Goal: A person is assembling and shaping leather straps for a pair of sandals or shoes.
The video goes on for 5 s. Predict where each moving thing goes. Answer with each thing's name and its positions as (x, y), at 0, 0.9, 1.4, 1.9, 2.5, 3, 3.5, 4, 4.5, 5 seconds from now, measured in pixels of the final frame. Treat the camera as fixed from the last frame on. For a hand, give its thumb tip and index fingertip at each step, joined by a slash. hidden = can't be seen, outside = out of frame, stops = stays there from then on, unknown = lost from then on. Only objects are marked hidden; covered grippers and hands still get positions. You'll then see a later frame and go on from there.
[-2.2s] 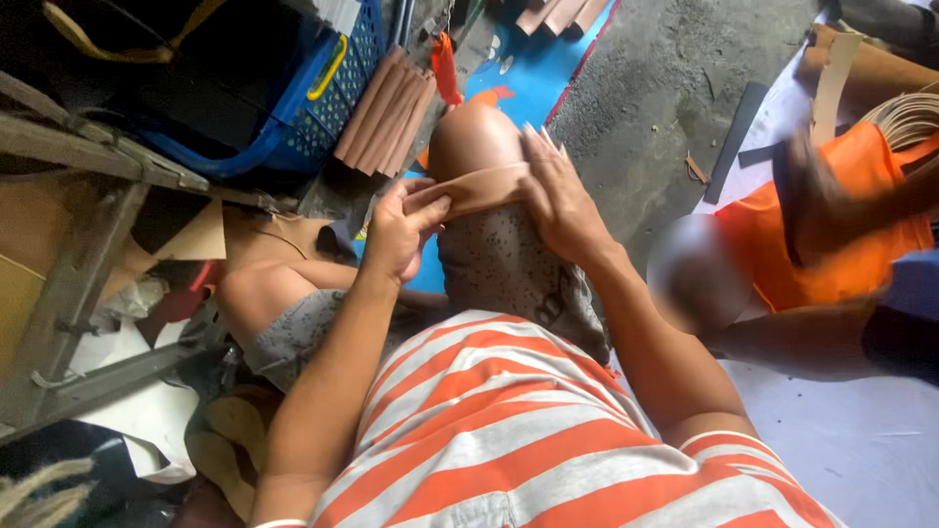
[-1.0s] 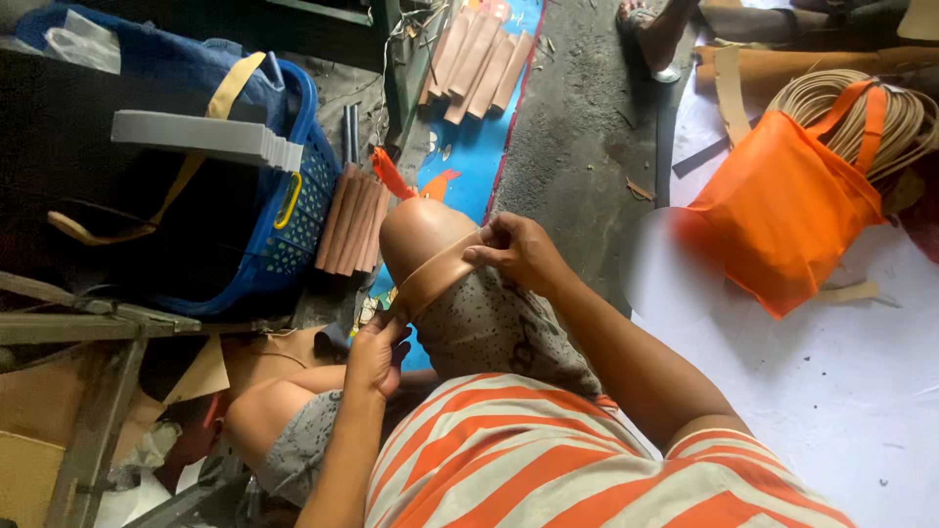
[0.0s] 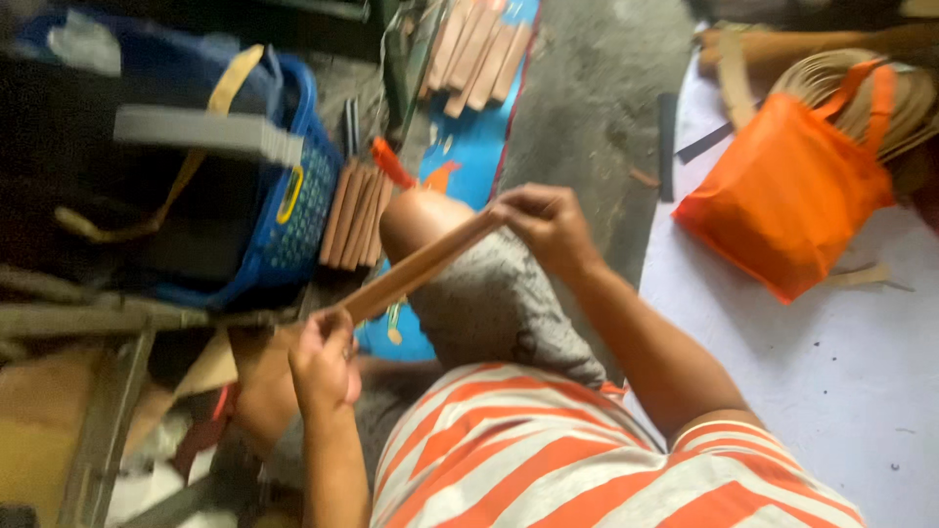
tan leather strap: (417, 267) (420, 255) (421, 254) (444, 247) (440, 247) (440, 250) (408, 91) hidden hidden hidden
tan leather strap: hidden hidden hidden hidden hidden hidden (399, 199) (408, 219) (444, 190) (405, 186)
left hand: (348, 309)/(343, 317) (364, 282)/(356, 288) (357, 280)/(354, 287) (383, 269)/(387, 281) (387, 270)/(389, 273) (372, 255)/(373, 263) (292, 225)/(281, 212) (411, 265)/(404, 272) (438, 237)/(431, 237) (386, 173)/(366, 123)
right hand: (490, 210)/(489, 206) (469, 216)/(469, 209) (481, 211)/(477, 209) (491, 200)/(489, 207) (495, 195)/(489, 199) (509, 201)/(505, 204) (474, 150)/(483, 159) (451, 106)/(482, 100) (427, 202)/(463, 195) (383, 189)/(379, 154)

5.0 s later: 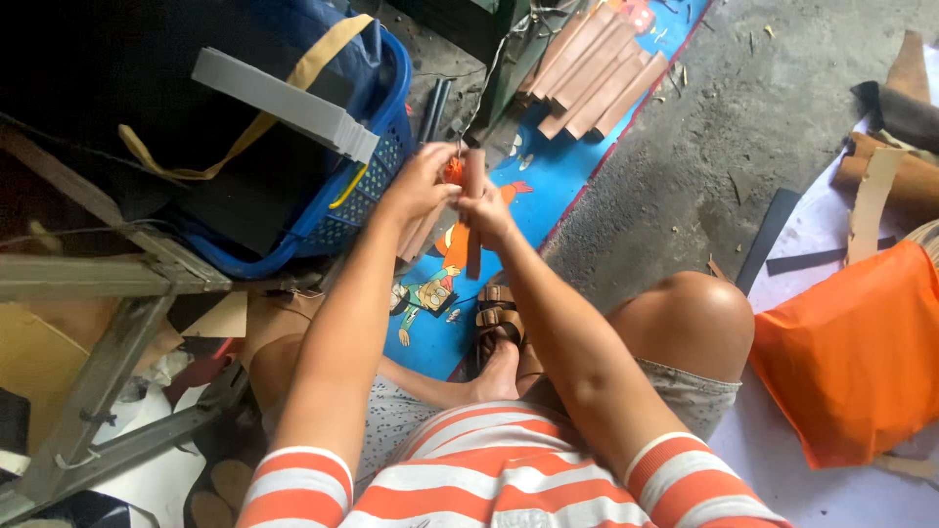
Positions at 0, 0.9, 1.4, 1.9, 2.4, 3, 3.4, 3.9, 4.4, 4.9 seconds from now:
tan leather strap: (474, 210) (463, 203) (452, 246) (442, 228) (485, 101) (503, 76) (499, 85) (496, 91) (501, 104) (501, 104)
orange fabric sleeve: (453, 172) (448, 164) (445, 123) (465, 125) (467, 137) (469, 153) (459, 214) (457, 185) (491, 206) (497, 186)
grey stiffener strip: hidden hidden hidden hidden hidden hidden hidden hidden (271, 116) (250, 158)
left hand: (459, 188)/(457, 132) (427, 175)/(461, 141) (468, 148)/(461, 133) (483, 135)/(474, 137) (486, 118)/(475, 135) (507, 99)/(480, 80) (476, 255)/(462, 260) (479, 180)/(457, 161) (459, 179)/(455, 174) (459, 183)/(460, 175)
right hand: (450, 201)/(459, 162) (445, 171)/(451, 177) (444, 204)/(443, 208) (463, 147)/(450, 162) (530, 96)/(491, 122) (469, 113)/(467, 124) (467, 120)/(467, 135) (471, 130)/(475, 148) (324, 172)/(338, 115) (318, 150)/(330, 140)

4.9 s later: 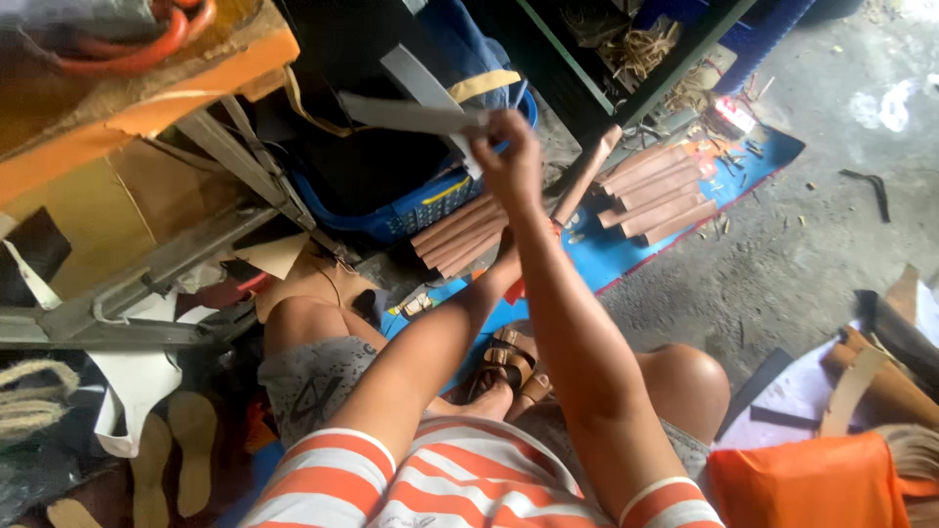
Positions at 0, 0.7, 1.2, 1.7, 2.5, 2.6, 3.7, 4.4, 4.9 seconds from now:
orange fabric sleeve: (555, 230) (532, 249) (527, 249) (530, 237) (526, 235) (529, 236) stops
grey stiffener strip: (414, 116) (535, 289) (530, 279) (517, 255) (516, 250) (520, 253) hidden hidden hidden
left hand: (525, 215)/(527, 209) (546, 231)/(546, 226) (545, 230)/(539, 223) (547, 219)/(545, 205) (539, 206)/(535, 207) (545, 213)/(537, 208) (554, 213)/(545, 211) (544, 212)/(539, 209) (551, 216)/(547, 212)
right hand: (464, 132)/(478, 129) (553, 231)/(541, 241) (539, 230)/(546, 234) (540, 226)/(546, 226) (536, 226)/(531, 234) (538, 224)/(533, 232) (532, 237)/(533, 242) (512, 258)/(515, 263) (549, 232)/(555, 228)

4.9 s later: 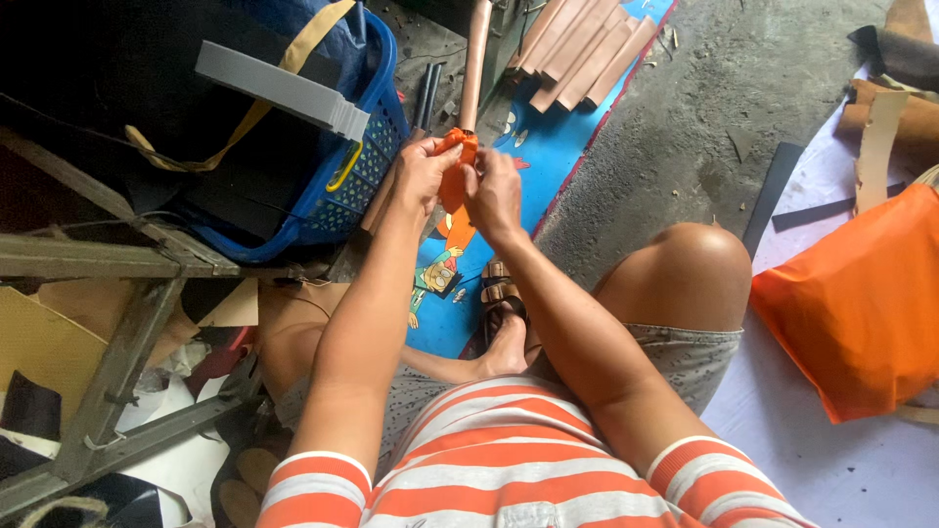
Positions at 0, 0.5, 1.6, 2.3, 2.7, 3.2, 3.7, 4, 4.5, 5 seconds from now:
tan leather strap: (474, 63) (474, 63) (485, 93) (489, 90) (488, 91) (480, 124) (469, 145) (469, 150) (457, 183) (442, 205)
orange fabric sleeve: (456, 172) (452, 194) (452, 216) (452, 216) (454, 217) (446, 238) (452, 224) (450, 230) (446, 241) (438, 252)
left hand: (466, 147)/(461, 144) (446, 161)/(442, 157) (479, 184)/(476, 204) (471, 194)/(471, 201) (475, 189)/(477, 201) (463, 209)/(467, 224) (466, 216)/(472, 220) (457, 229)/(464, 229) (461, 258)/(472, 249) (452, 261)/(447, 228)
right hand: (470, 165)/(474, 158) (455, 191)/(455, 195) (462, 134)/(470, 138) (466, 149)/(473, 153) (460, 134)/(475, 141) (447, 174)/(470, 182) (460, 206)/(472, 189) (457, 205)/(466, 204) (461, 240)/(468, 231) (448, 268)/(455, 265)

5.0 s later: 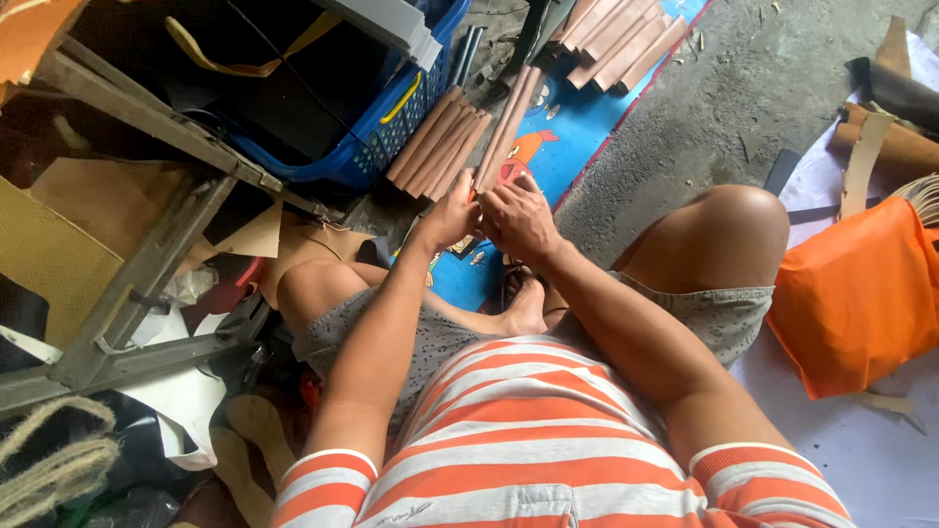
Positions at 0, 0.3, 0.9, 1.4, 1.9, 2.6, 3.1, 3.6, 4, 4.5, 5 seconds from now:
tan leather strap: (506, 129) (507, 130) (508, 133) (505, 139) (493, 150) (486, 161) (482, 162) (488, 159) (485, 162) stops
orange fabric sleeve: (472, 194) (469, 199) (472, 198) hidden hidden (511, 95) stops
left hand: (487, 202)/(483, 171) (495, 223)/(495, 209) (496, 216)/(497, 197) (482, 213)/(479, 207) (460, 220)/(453, 219) (462, 227)/(444, 214) (449, 222)/(446, 217) (460, 229)/(458, 213) (461, 233)/(458, 218) (445, 231)/(444, 209) (460, 210)/(473, 223)
right hand: (481, 210)/(488, 208) (484, 202)/(501, 192) (491, 214)/(500, 201) (483, 212)/(491, 210) (474, 220)/(478, 223) (463, 231)/(469, 233) (460, 225)/(468, 222) (469, 210)/(474, 223) (464, 213)/(476, 224) (455, 216)/(468, 226) (461, 193)/(484, 194)

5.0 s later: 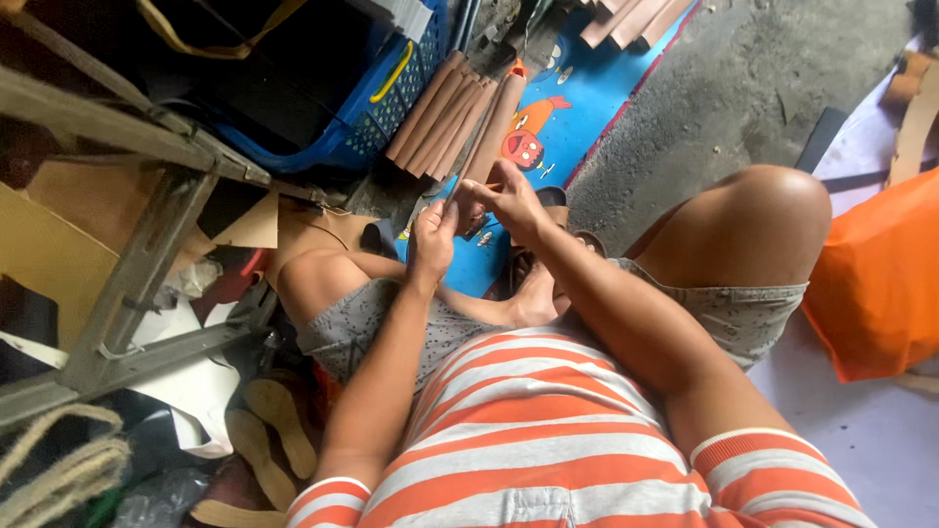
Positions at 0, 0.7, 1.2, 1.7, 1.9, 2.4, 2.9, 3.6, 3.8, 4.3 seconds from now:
tan leather strap: (491, 150) (483, 155) (490, 145) (477, 161) (474, 159) (476, 152) (418, 245) (460, 226) (540, 191) (545, 182)
left hand: (461, 198)/(476, 210) (466, 196)/(467, 211) (488, 163)/(477, 180) (482, 144)/(481, 150) (477, 154)/(469, 153) (459, 168)/(461, 181) (400, 274)/(390, 265) (426, 282)/(443, 267) (480, 237)/(491, 208) (477, 207)/(454, 188)
right hand: (463, 178)/(488, 176) (482, 98)/(484, 106) (470, 154)/(482, 156) (474, 117)/(475, 125) (468, 128)/(467, 132) (476, 98)/(480, 111) (421, 204)/(432, 202) (510, 186)/(497, 168) (619, 183)/(591, 168) (536, 256)/(550, 163)

